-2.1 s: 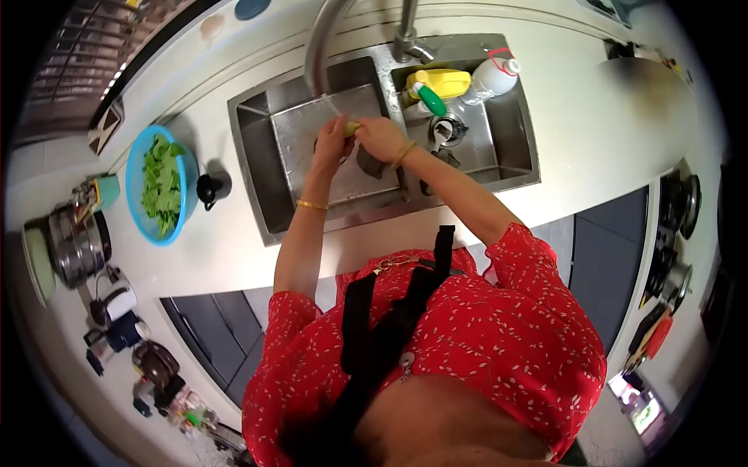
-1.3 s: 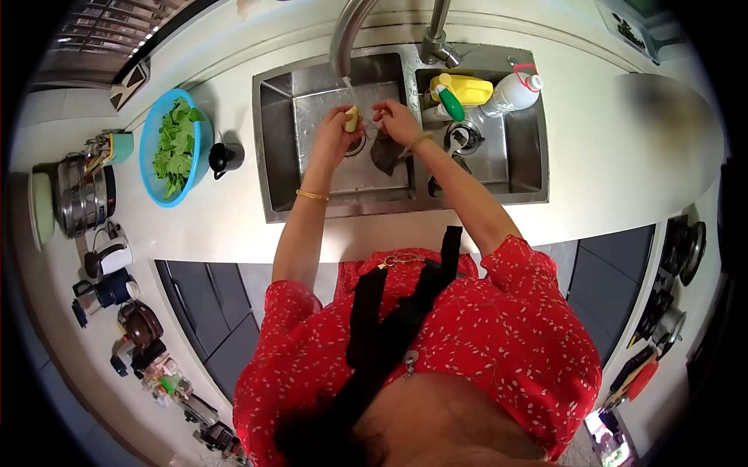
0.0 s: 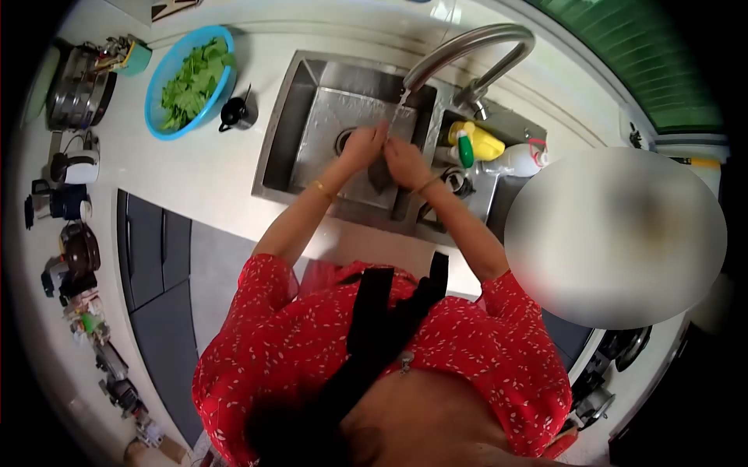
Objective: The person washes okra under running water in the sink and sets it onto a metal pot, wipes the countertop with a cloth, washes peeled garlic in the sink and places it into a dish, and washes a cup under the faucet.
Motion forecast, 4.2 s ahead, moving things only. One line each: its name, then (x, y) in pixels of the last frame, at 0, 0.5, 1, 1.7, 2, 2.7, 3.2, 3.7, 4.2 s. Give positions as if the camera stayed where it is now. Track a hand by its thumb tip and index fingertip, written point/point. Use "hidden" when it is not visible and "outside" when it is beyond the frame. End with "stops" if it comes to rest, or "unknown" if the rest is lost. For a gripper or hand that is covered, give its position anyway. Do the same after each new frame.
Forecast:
round peeled garlic bulb: hidden hidden (378, 136) (364, 151) (350, 160) (326, 158) (344, 152) (348, 165) (353, 178)
small yellowish garlic and ginger pieces: hidden hidden (405, 135) (397, 133) hidden hidden hidden (332, 176) (333, 185)
left hand: (384, 130)/(380, 139) (382, 123)/(387, 134) (375, 118)/(385, 130) (355, 148)/(369, 136) (341, 154)/(355, 146) (328, 149)/(338, 147) (334, 153)/(348, 155) (335, 167)/(359, 156) (340, 176)/(363, 164)
right hand: (383, 150)/(386, 150) (394, 124)/(393, 143) (411, 123)/(404, 140) (398, 117)/(389, 117) (390, 119)/(387, 128) (342, 147)/(345, 142) (319, 176)/(317, 164) (390, 186)/(385, 175) (361, 190)/(373, 177)

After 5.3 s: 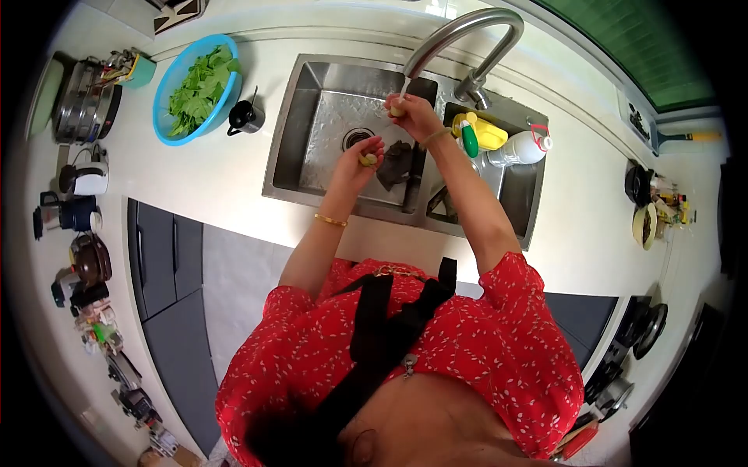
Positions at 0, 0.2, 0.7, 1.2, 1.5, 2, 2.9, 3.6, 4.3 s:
round peeled garlic bulb: (397, 111) (402, 112) (404, 118) (397, 107) (393, 101) (414, 106) (394, 121) (443, 142) (410, 150)
small yellowish garlic and ginger pieces: (368, 159) (368, 157) (374, 143) (392, 134) (395, 126) (400, 115) (380, 135) (374, 144) hidden
left hand: (368, 140)/(377, 138) (367, 137)/(377, 136) (374, 123)/(386, 121) (396, 111)/(402, 107) (406, 103)/(403, 103) (415, 93)/(420, 107) (387, 105)/(397, 129) (386, 127)/(395, 134) (404, 135)/(413, 143)
right hand: (398, 96)/(394, 103) (400, 101)/(391, 106) (401, 102)/(392, 107) (415, 103)/(396, 97) (430, 119)/(422, 113) (460, 128)/(454, 122) (401, 134)/(404, 112) (453, 154)/(440, 131) (401, 158)/(413, 142)

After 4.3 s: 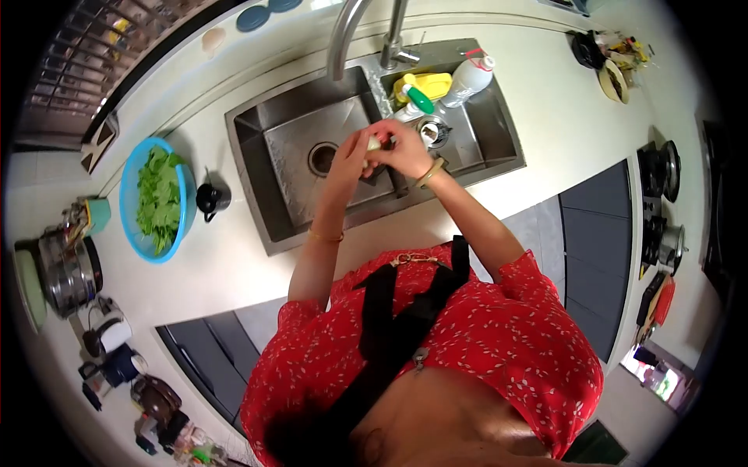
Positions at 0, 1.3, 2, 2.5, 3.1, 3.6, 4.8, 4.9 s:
round peeled garlic bulb: (374, 144) (327, 117) (360, 111) hidden hidden (460, 122) (650, 119) (650, 116)
left hand: (360, 134)/(373, 135) (322, 115)/(331, 116) (352, 107)/(355, 116) (299, 115)/(297, 113) (310, 158)/(302, 153) (428, 104)/(430, 114) (635, 106)/(629, 103) (634, 103)/(630, 98)
right hand: (371, 155)/(373, 135) (341, 100)/(334, 102) (406, 34)/(425, 40) (408, 99)/(383, 94) (394, 152)/(390, 139) (548, 172)/(541, 172) (636, 117)/(639, 112) (638, 115)/(641, 111)

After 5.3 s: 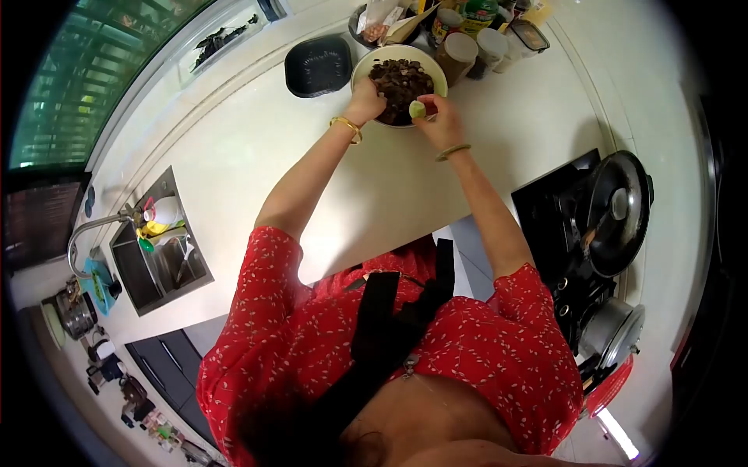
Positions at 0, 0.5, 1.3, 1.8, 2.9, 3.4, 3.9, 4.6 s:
round peeled garlic bulb: (417, 110) (381, 112) (265, 176) (265, 176) hidden hidden hidden hidden
small yellowish garlic and ginger pieces: hidden (360, 103) (275, 184) hidden hidden hidden hidden hidden
black cup: (115, 288) (115, 288) (115, 288) (115, 288) (115, 288) (151, 173) (171, 157) (209, 107)
metal spoon: (93, 293) (93, 293) (93, 293) (93, 293) (93, 293) (93, 293) (114, 238) (223, 96)
metal faucet lever: (132, 210) (132, 210) (132, 210) (132, 210) (132, 210) (132, 210) (270, 46) (273, 48)
left hand: (381, 97)/(374, 84) (358, 92)/(357, 85) (208, 206)/(206, 197) (222, 189)/(219, 185) (155, 204)/(157, 205) (148, 179)/(148, 186) (164, 162)/(166, 162) (204, 110)/(201, 104)
right hand: (415, 118)/(422, 102) (388, 121)/(386, 104) (230, 185)/(228, 187) (223, 182)/(223, 182) (230, 149)/(230, 149) (236, 127)/(235, 128) (283, 45)/(282, 30) (225, 93)/(230, 96)

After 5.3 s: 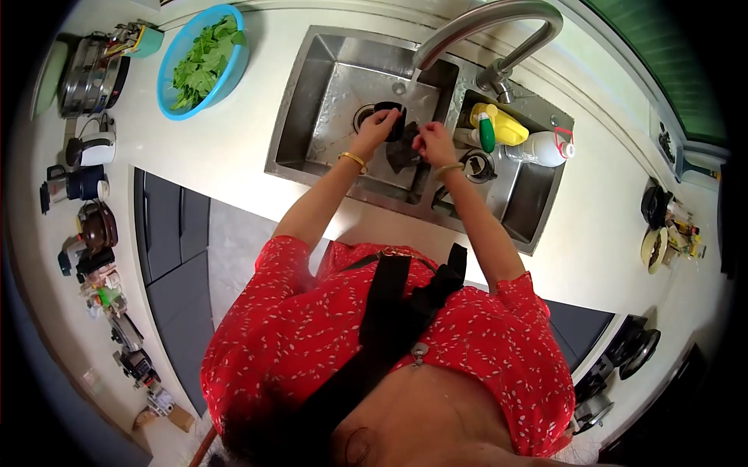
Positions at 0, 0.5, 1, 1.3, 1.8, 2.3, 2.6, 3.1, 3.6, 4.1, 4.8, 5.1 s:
black cup: (389, 119) (405, 103) (404, 89) (397, 94) (396, 97) (389, 94) (375, 96) (372, 95) (389, 111) (383, 118) (375, 122) (386, 112)
metal spoon: (409, 114) (406, 107) (404, 129) (402, 132) (398, 127) (399, 156) (402, 153) (402, 154) (403, 153) (394, 122) hidden hidden
left hand: (397, 112)/(400, 114) (408, 111)/(411, 122) (398, 91)/(402, 106) (397, 104)/(402, 112) (399, 105)/(400, 114) (400, 105)/(400, 113) (397, 108)/(397, 110) (385, 110)/(388, 114) (379, 110)/(382, 117) (367, 122)/(360, 132) (357, 130)/(353, 132) (370, 123)/(372, 119)
right hand: (421, 126)/(419, 131) (410, 125)/(408, 131) (406, 142)/(404, 147) (400, 137)/(396, 142) (401, 126)/(394, 131) (394, 135)/(389, 133) (396, 132)/(392, 134) (390, 112)/(386, 124) (400, 113)/(396, 112) (392, 109)/(391, 125) (386, 112)/(390, 117) (393, 122)/(398, 125)

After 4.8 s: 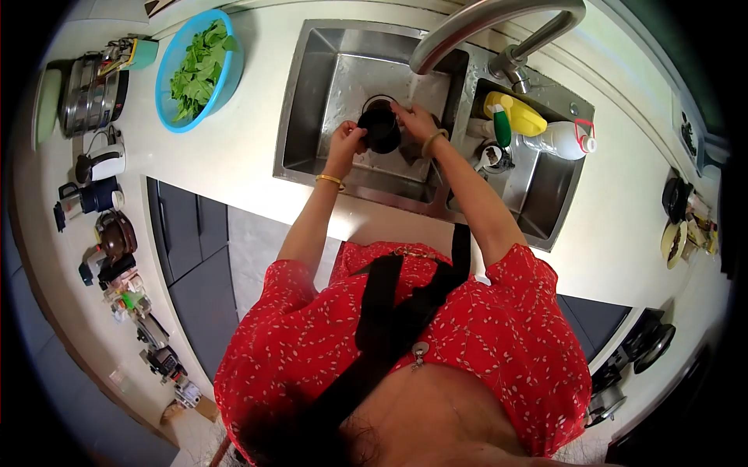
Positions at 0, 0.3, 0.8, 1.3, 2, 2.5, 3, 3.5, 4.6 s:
black cup: (379, 130) (395, 120) (422, 119) (417, 122) (410, 127) (414, 122) (413, 112) (393, 122) (384, 130)
left hand: (364, 129)/(360, 131) (377, 120)/(379, 115) (423, 101)/(406, 99) (407, 108)/(404, 106) (398, 119)/(398, 118) (400, 111)/(405, 118) (409, 104)/(411, 110) (396, 120)/(387, 108) (385, 144)/(381, 117)
right hand: (393, 108)/(398, 111) (401, 119)/(407, 119) (423, 118)/(433, 122) (415, 118)/(428, 117) (407, 129)/(418, 124) (409, 124)/(428, 112) (401, 124)/(431, 100) (398, 117)/(417, 109) (402, 96)/(398, 99)

